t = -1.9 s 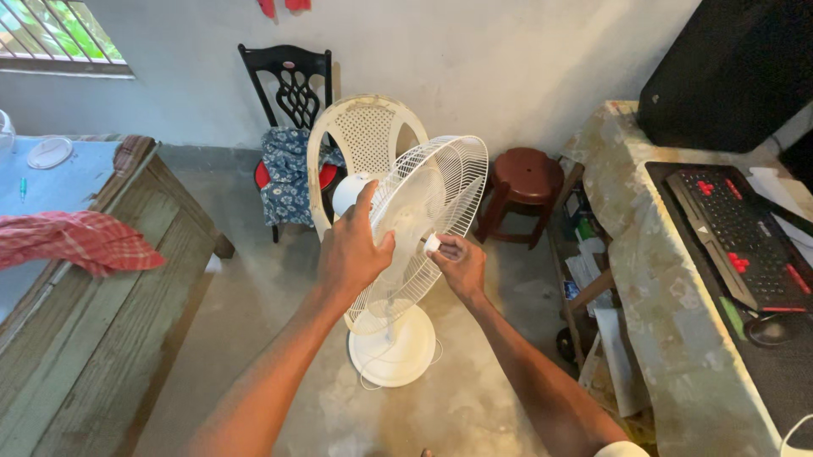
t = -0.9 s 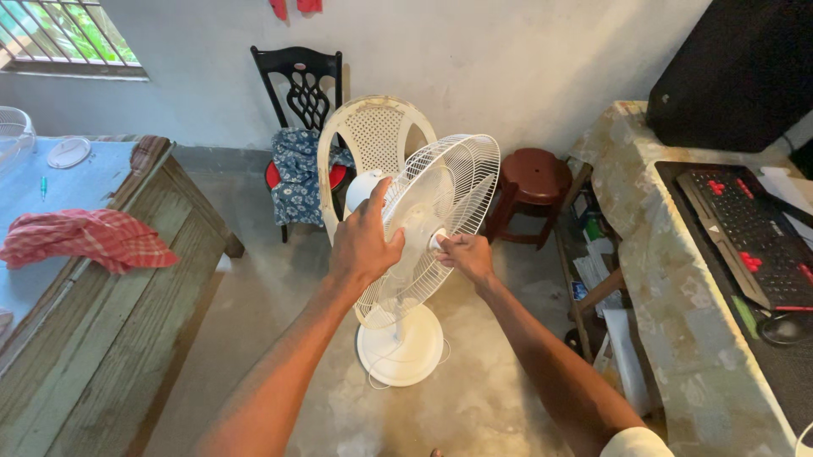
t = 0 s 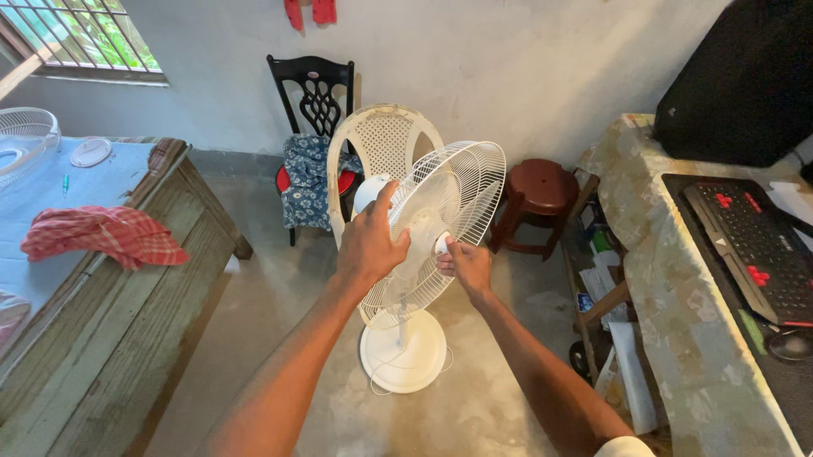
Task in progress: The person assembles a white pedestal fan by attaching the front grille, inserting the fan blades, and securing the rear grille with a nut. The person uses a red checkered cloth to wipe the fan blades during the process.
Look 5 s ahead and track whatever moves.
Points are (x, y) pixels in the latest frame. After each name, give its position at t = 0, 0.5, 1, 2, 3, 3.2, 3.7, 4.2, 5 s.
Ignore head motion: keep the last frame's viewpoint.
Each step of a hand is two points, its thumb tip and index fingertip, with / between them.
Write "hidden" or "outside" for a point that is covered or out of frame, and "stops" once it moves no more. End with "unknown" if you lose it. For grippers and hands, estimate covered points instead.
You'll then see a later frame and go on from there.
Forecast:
left hand: (408, 232)/(392, 179) (406, 233)/(390, 179) (407, 232)/(391, 179) (407, 232)/(392, 179) (407, 230)/(392, 177) (406, 231)/(392, 178) (411, 229)/(382, 162) (407, 230)/(379, 161) (397, 227)/(371, 166)
right hand: (447, 240)/(443, 248) (447, 243)/(449, 237) (444, 255)/(449, 239) (442, 248)/(462, 231) (441, 248)/(452, 238) (450, 240)/(455, 242) (444, 238)/(448, 241) (440, 246)/(451, 227) (435, 249)/(450, 241)

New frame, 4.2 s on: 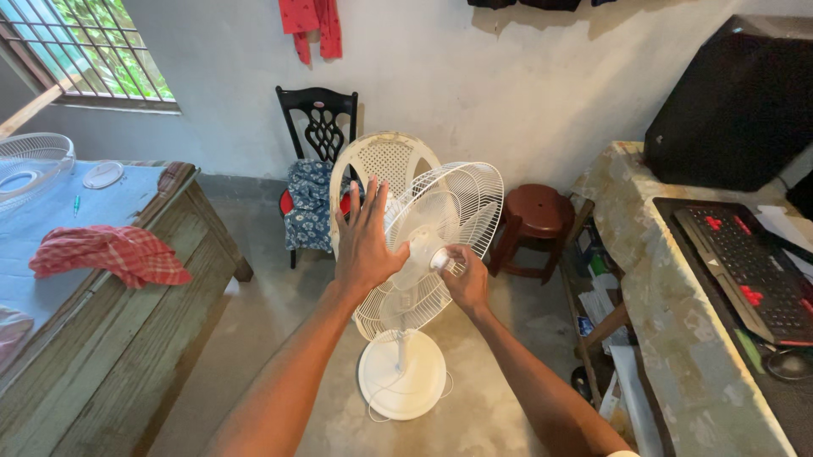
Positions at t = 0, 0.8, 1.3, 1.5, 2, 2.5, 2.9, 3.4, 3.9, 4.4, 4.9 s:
left hand: (407, 248)/(381, 183) (398, 245)/(373, 188) stops
right hand: (439, 266)/(449, 248) (434, 268)/(448, 261) (434, 270)/(447, 260) (441, 260)/(444, 278) (437, 269)/(450, 260) (438, 281)/(453, 260) (443, 257)/(429, 282) (442, 264)/(449, 280) (432, 271)/(451, 271) stops

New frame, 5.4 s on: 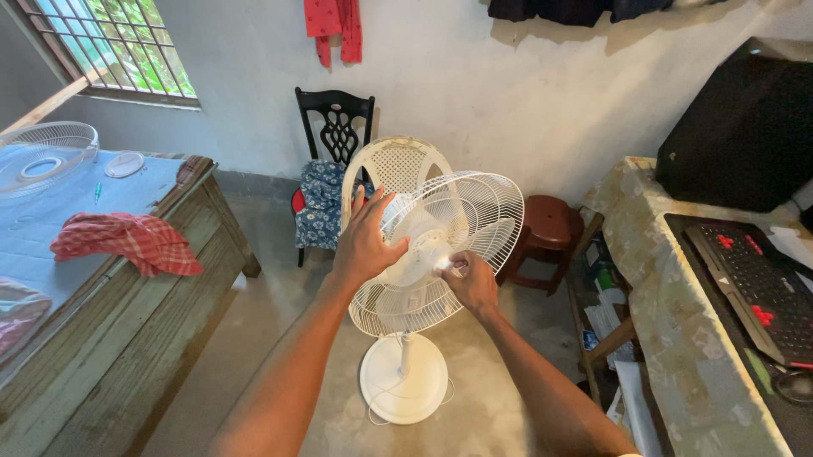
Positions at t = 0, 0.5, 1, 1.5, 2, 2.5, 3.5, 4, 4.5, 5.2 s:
white fan blade cap nut: (442, 264) (443, 261) (442, 261) (442, 263) (442, 262) (439, 260) (438, 263) (441, 263) (438, 263) (439, 283)
white pedestal fan: (428, 256) (429, 255) (429, 254) (428, 256) (428, 255) (427, 253) (427, 256) (430, 257) (427, 256) (417, 280)
left hand: (407, 241)/(390, 193) (406, 240)/(389, 193) (406, 240)/(389, 193) (406, 240)/(389, 193) (404, 239)/(390, 194) (390, 240)/(394, 198) (388, 241)/(393, 201) (388, 244)/(395, 201) (388, 246)/(392, 202) (526, 293)/(545, 276)
right hand: (438, 270)/(453, 260) (448, 264)/(458, 268) (442, 260)/(446, 270) (441, 257)/(443, 268) (445, 260)/(438, 279) (440, 259)/(439, 270) (444, 256)/(431, 278) (445, 258)/(438, 277) (443, 261)/(438, 282) (615, 349)/(613, 358)

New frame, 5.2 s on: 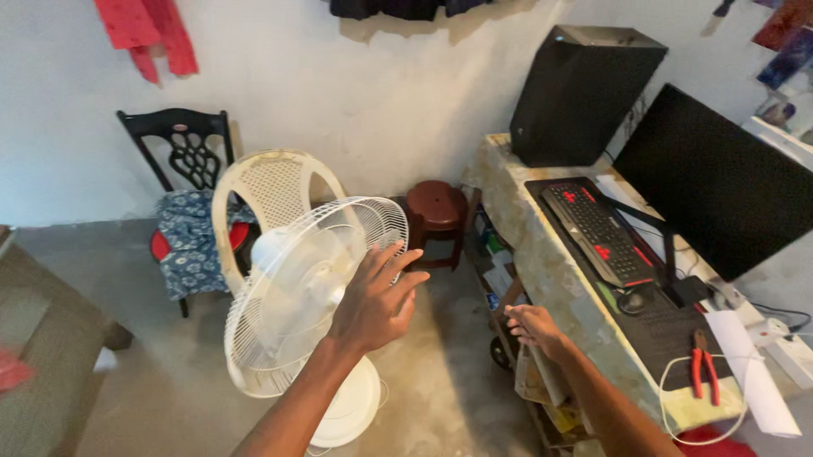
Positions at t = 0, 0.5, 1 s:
left hand: (411, 295)/(424, 275) (524, 270)/(528, 255) (522, 285)/(523, 271)
right hand: (509, 308)/(510, 316) (674, 297)/(691, 296) (701, 311)/(725, 294)

